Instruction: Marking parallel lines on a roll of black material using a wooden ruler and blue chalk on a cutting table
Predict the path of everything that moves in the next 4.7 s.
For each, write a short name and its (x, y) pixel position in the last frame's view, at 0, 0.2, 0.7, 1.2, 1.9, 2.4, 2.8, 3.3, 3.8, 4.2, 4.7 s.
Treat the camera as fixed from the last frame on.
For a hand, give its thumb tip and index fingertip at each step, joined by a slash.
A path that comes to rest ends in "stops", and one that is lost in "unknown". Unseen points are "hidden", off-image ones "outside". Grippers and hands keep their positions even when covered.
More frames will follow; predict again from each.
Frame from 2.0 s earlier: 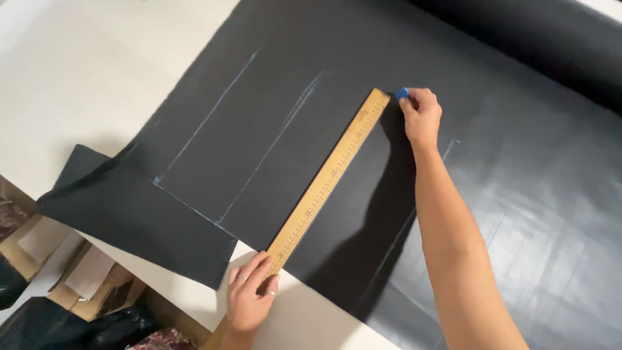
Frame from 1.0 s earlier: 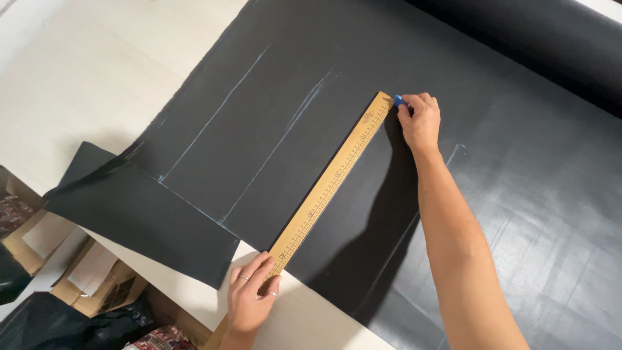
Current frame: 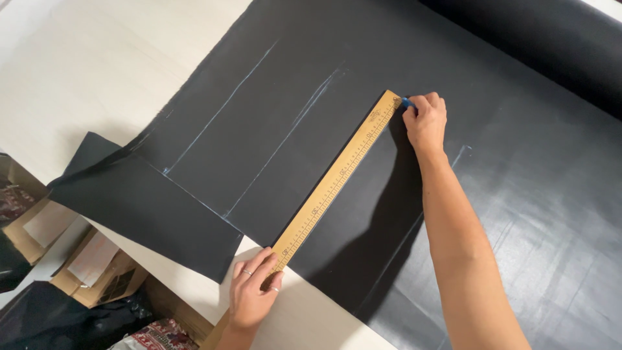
long wooden ruler: (249, 295) (249, 295) (248, 292) (253, 291) (179, 252) (181, 243) (183, 241) (187, 239) (187, 240) (184, 242) (190, 241)
blue tailor's chalk: (407, 102) (406, 102) (488, 223) (485, 275) (488, 266) (491, 268) (494, 266) (492, 267) (493, 266) (456, 230) (288, 168)
left hand: (279, 270)/(276, 257) (279, 271)/(275, 257) (273, 275)/(271, 261) (275, 280)/(269, 261) (208, 230)/(208, 213) (210, 228)/(205, 209) (211, 226)/(207, 209) (212, 224)/(209, 207) (210, 225)/(209, 206) (209, 228)/(206, 209) (219, 226)/(209, 207)
right hand: (415, 109)/(410, 103) (412, 106)/(409, 101) (481, 226)/(488, 236) (481, 278)/(480, 279) (485, 273)/(488, 270) (486, 274)/(488, 273) (487, 273)/(492, 273) (489, 274)/(491, 274) (491, 273)/(493, 274) (449, 235)/(456, 234) (287, 173)/(285, 162)

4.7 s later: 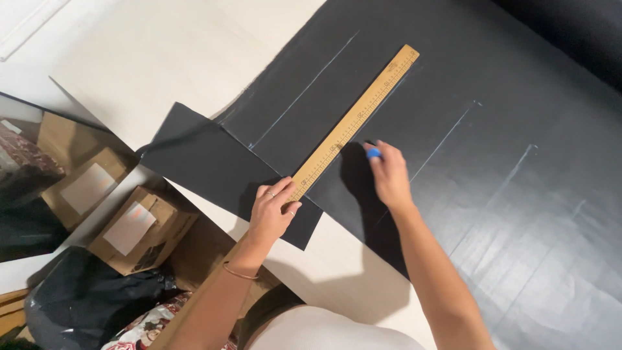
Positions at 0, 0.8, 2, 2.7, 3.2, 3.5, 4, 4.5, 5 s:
blue tailor's chalk: (374, 153) (359, 148) (358, 148) (357, 149) (399, 122) (439, 71) (426, 55) (423, 58) (425, 61)
right hand: (373, 158)/(371, 147) (357, 151)/(353, 140) (355, 152)/(355, 144) (354, 153)/(354, 146) (397, 126)/(398, 120) (438, 79)/(442, 70) (430, 59)/(427, 55) (430, 65)/(427, 59) (433, 67)/(429, 62)

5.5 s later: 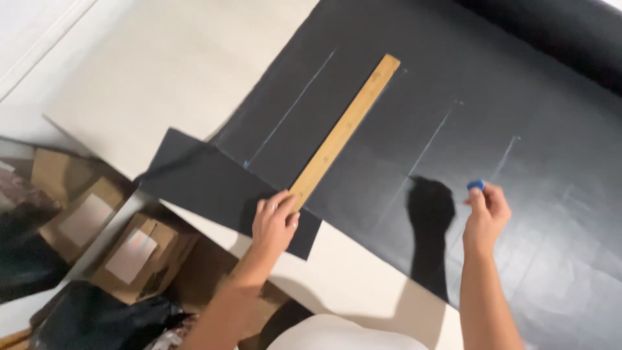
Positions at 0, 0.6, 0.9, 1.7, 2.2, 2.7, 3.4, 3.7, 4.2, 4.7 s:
long wooden ruler: (277, 224) (219, 212) (213, 188) (216, 185) (216, 186) (215, 179) stops
blue tailor's chalk: (476, 186) (471, 210) (474, 206) (272, 146) (271, 145) (355, 83) (357, 26) (354, 29) stops
left hand: (293, 214)/(296, 198) (245, 187)/(244, 170) (236, 175)/(235, 157) (239, 178)/(238, 160) (237, 177)/(236, 159) (235, 172)/(235, 154) stops
right hand: (475, 191)/(474, 188) (469, 215)/(470, 207) (473, 211)/(476, 203) (275, 147)/(271, 144) (273, 147)/(270, 144) (354, 88)/(355, 84) (362, 32)/(359, 28) (354, 31)/(353, 28) (352, 33)/(353, 33) (355, 35)/(353, 35)

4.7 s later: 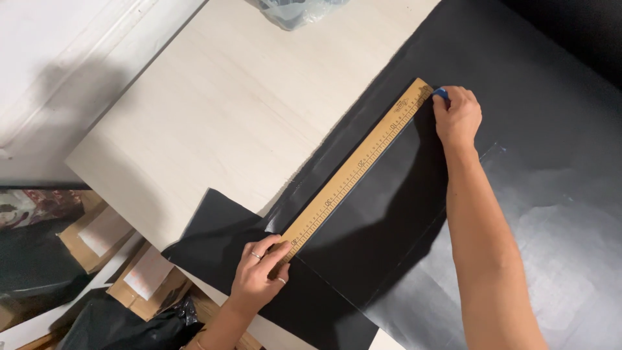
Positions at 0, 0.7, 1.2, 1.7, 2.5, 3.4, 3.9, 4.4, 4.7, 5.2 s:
long wooden ruler: (257, 280) (255, 280) (260, 286) (273, 335) outside (616, 206) (592, 180) (560, 176) stops
blue tailor's chalk: (440, 94) (444, 96) outside outside outside hidden hidden hidden hidden hidden
left hand: (283, 263)/(287, 245) (283, 264)/(287, 246) (282, 271)/(283, 248) (303, 318)/(321, 300) outside outside (551, 154)/(551, 124) (553, 165)/(556, 140) (554, 165)/(556, 140) (553, 169)/(554, 146)
right hand: (443, 98)/(440, 96) (443, 99)/(442, 95) outside outside outside outside unknown

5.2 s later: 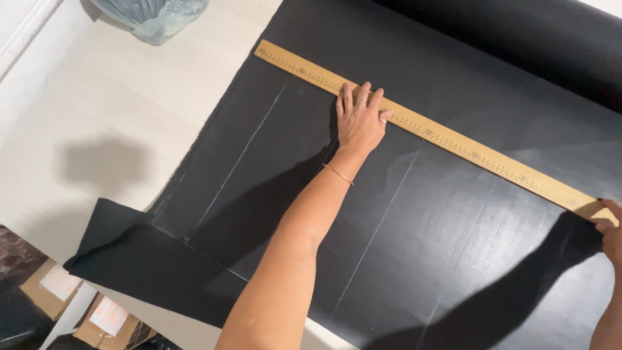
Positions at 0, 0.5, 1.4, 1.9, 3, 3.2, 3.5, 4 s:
long wooden ruler: (430, 129) (430, 131) (480, 150) (482, 150) (484, 146) (484, 149) (470, 147) (472, 149)
left hand: (387, 113)/(380, 92) (317, 86)/(319, 62) (321, 88)/(324, 73) (324, 88)/(324, 74) (496, 152)/(500, 131) (492, 156)/(500, 134) (434, 131)/(444, 104) (359, 108)/(369, 82)
right hand: (598, 225)/(597, 200) (603, 225)/(597, 205) (604, 224)/(611, 213) (610, 224)/(618, 203) outside outside outside (592, 225)/(595, 200)

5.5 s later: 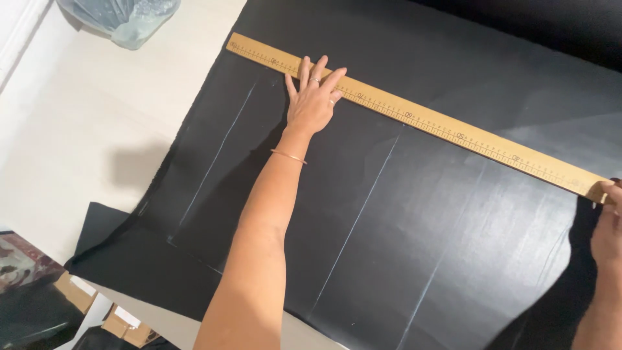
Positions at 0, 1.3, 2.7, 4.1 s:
left hand: (336, 93)/(345, 72) (344, 97)/(347, 72) (474, 135)/(479, 108) (466, 141)/(477, 113)
right hand: (612, 201)/(605, 187) (600, 219)/(615, 202) outside (507, 170)/(496, 168)

